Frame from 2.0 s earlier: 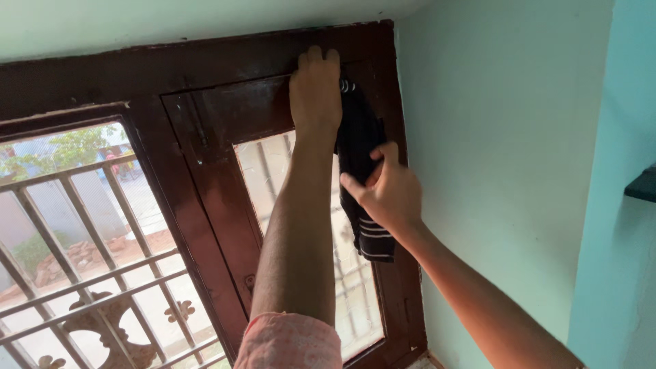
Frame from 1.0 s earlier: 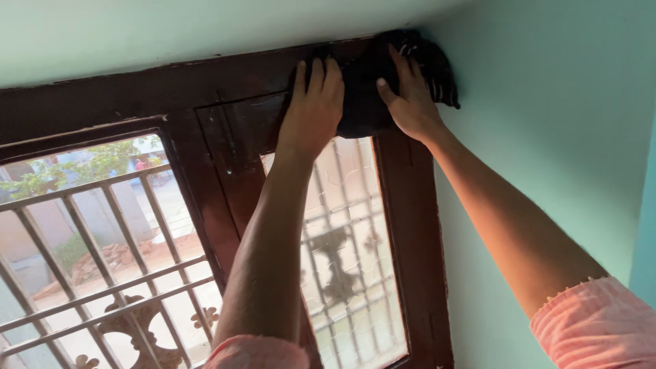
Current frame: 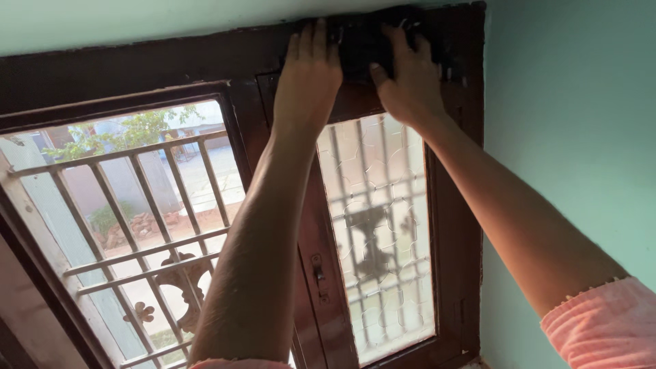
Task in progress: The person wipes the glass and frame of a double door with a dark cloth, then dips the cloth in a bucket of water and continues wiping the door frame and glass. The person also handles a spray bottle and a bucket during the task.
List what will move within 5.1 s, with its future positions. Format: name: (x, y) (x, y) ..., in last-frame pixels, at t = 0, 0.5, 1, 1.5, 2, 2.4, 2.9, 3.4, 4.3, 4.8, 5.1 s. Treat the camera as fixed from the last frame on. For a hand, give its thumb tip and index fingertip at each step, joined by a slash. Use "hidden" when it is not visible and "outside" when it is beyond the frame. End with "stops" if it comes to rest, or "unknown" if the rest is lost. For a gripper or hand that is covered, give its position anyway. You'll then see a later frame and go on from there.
dark striped cloth: (369, 46) (315, 50) (267, 47) (216, 70) (201, 61) (105, 68) (37, 56) (4, 78) (223, 68) (226, 117) (246, 129)
left hand: (326, 63)/(326, 37) (277, 64)/(273, 57) (229, 70)/(227, 63) (183, 94)/(178, 63) (167, 93)/(158, 65) (63, 92)/(50, 64) outside outside (202, 84)/(188, 42) (236, 156)/(219, 126) (238, 180)/(231, 157)
right hand: (374, 68)/(390, 25) (324, 71)/(329, 37) (280, 62)/(292, 51) (230, 94)/(226, 55) (209, 89)/(222, 75) (137, 97)/(128, 54) (79, 99)/(40, 44) (64, 126)/(4, 66) (250, 88)/(247, 69) (249, 123)/(222, 100) (258, 168)/(236, 151)

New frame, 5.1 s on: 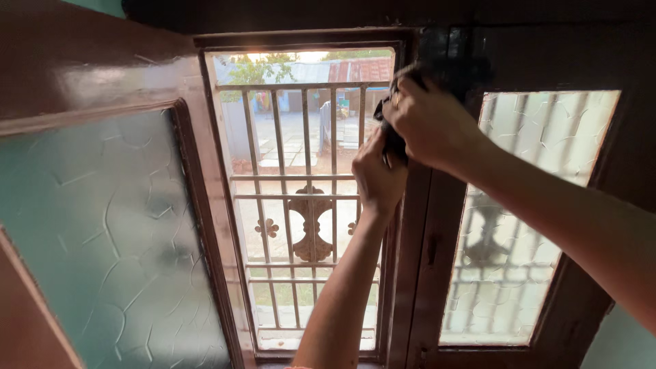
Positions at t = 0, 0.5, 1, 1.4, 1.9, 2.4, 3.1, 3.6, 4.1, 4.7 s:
dark striped cloth: (415, 92) (406, 74) (413, 72) (404, 135) (402, 125) (415, 132) (411, 129) (393, 135) (390, 137) (385, 127)
left hand: (391, 140)/(390, 117) (400, 114)/(390, 82) (400, 131)/(384, 100) (378, 168)/(376, 146) (391, 127)/(376, 124) (382, 148)/(373, 143) (383, 146)/(373, 143) (387, 160)/(376, 163) (389, 156)/(378, 159) (395, 147)/(365, 124)
right hand: (414, 133)/(397, 112) (419, 95)/(401, 69) (405, 110)/(384, 66) (396, 132)/(371, 119) (401, 116)/(396, 98) (457, 90)/(451, 72) (432, 72)/(430, 62) (392, 133)/(391, 114) (397, 121)/(394, 93) (389, 106)/(392, 75)

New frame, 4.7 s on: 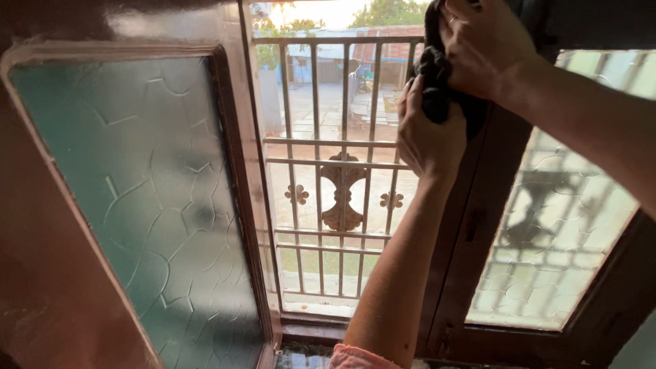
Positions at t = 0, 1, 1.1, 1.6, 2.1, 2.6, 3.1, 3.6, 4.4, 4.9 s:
dark striped cloth: (443, 80) (463, 89) (459, 79) (466, 75) (453, 125) (429, 157) (449, 100) (431, 131) (448, 130) (439, 176)
left hand: (452, 103)/(419, 76) (455, 131)/(435, 127) (460, 113)/(442, 107) (467, 118)/(448, 119) (450, 168)/(435, 169) (443, 183)/(431, 188) (456, 135)/(438, 132) (449, 161)/(433, 157) (458, 171)/(447, 168) (448, 214)/(434, 217)
right hand: (450, 55)/(457, 19) (478, 72)/(492, 49) (471, 64)/(482, 24) (495, 62)/(485, 26) (464, 125)/(457, 91) (435, 168)/(443, 145) (454, 93)/(457, 46) (432, 121)/(443, 91) (453, 126)/(457, 88) (449, 169)/(454, 145)

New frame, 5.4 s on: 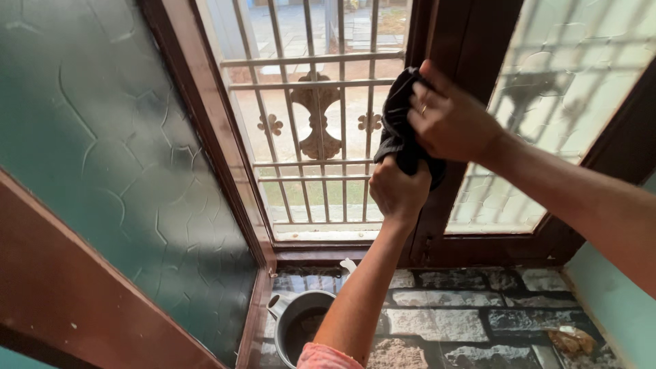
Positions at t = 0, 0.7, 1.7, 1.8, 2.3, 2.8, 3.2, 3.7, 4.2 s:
dark striped cloth: (405, 128) (396, 172) (413, 141) (408, 133) (403, 150) (398, 162) (398, 193) (408, 180) (401, 198)
left hand: (422, 161)/(406, 168) (415, 193)/(399, 200) (424, 177)/(407, 184) (425, 173)/(410, 182) (424, 185)/(405, 191) (420, 184)/(403, 192) (418, 216)/(400, 219) (428, 196)/(410, 199) (421, 216)/(404, 219)
right hand: (415, 125)/(419, 105) (408, 170)/(406, 161) (416, 128)/(419, 101) (414, 124)/(417, 96) (405, 140)/(405, 111) (397, 143)/(399, 117) (396, 172)/(394, 156) (413, 156)/(412, 147) (407, 189)/(404, 178)

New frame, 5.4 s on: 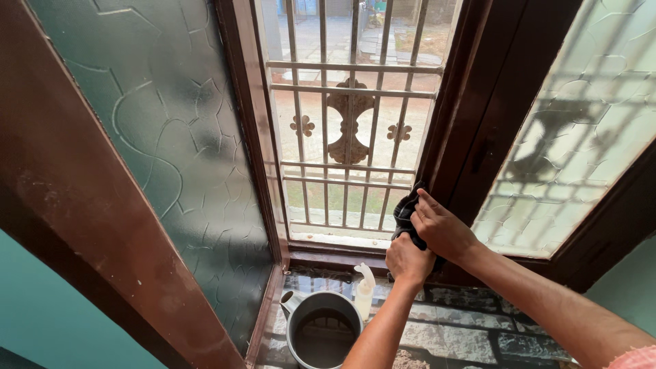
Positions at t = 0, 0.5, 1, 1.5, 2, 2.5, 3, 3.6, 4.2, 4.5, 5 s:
dark striped cloth: (410, 220) (413, 228) (445, 267) (448, 364) (442, 361) (442, 364) (440, 363) (453, 364) stops
white spray bottle: (364, 293) (364, 293) (364, 293) (364, 293) (364, 293) (364, 293) (364, 293) (364, 293) (378, 288) (422, 282) (551, 316)
left hand: (433, 244)/(414, 247) (428, 246)/(410, 248) (447, 282)/(430, 273) outside/(439, 362) outside/(431, 353) outside/(424, 340) outside/(428, 344) (388, 310)/(356, 296) (386, 300)/(364, 289) (432, 295)/(405, 281) (552, 320)/(531, 305)
right hand: (423, 218)/(423, 212) (425, 224)/(424, 226) (461, 267)/(461, 258) outside/(466, 356) outside/(457, 361) outside/(458, 357) outside/(458, 361) (402, 320)/(402, 305) (376, 307)/(385, 281) (418, 299)/(428, 276) (546, 333)/(559, 317)

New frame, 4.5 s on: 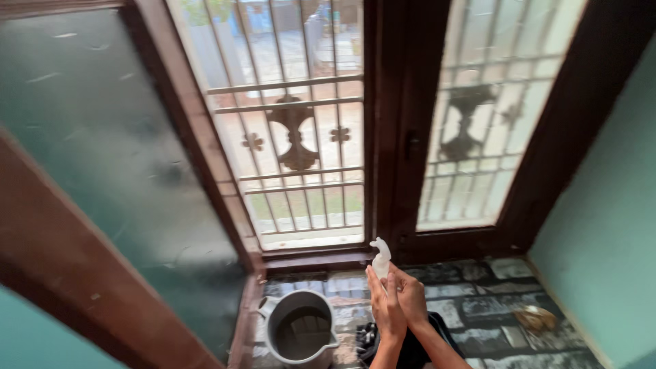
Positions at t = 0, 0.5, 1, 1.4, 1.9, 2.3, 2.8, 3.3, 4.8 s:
dark striped cloth: (415, 343) (415, 343) (415, 343) (415, 343) (415, 343) (411, 346) (397, 333) (387, 333) (302, 315)
white spray bottle: (381, 264) (495, 269) (520, 284) (518, 283) (515, 293) stops
left hand: (390, 275)/(368, 268) (492, 272)/(478, 265) (516, 284)/(504, 276) (519, 283)/(502, 274) (486, 272)/(469, 258) (407, 305)/(398, 301) (389, 332)/(370, 313) (384, 335)/(363, 317) (302, 318)/(305, 308)
right hand: (381, 281)/(386, 259) (493, 286)/(502, 269) (521, 303)/(529, 287) (515, 304)/(525, 289) (485, 287)/(487, 281) (401, 323)/(401, 309) (376, 343)/(378, 318) (373, 323)/(377, 312) (309, 327)/(308, 314)

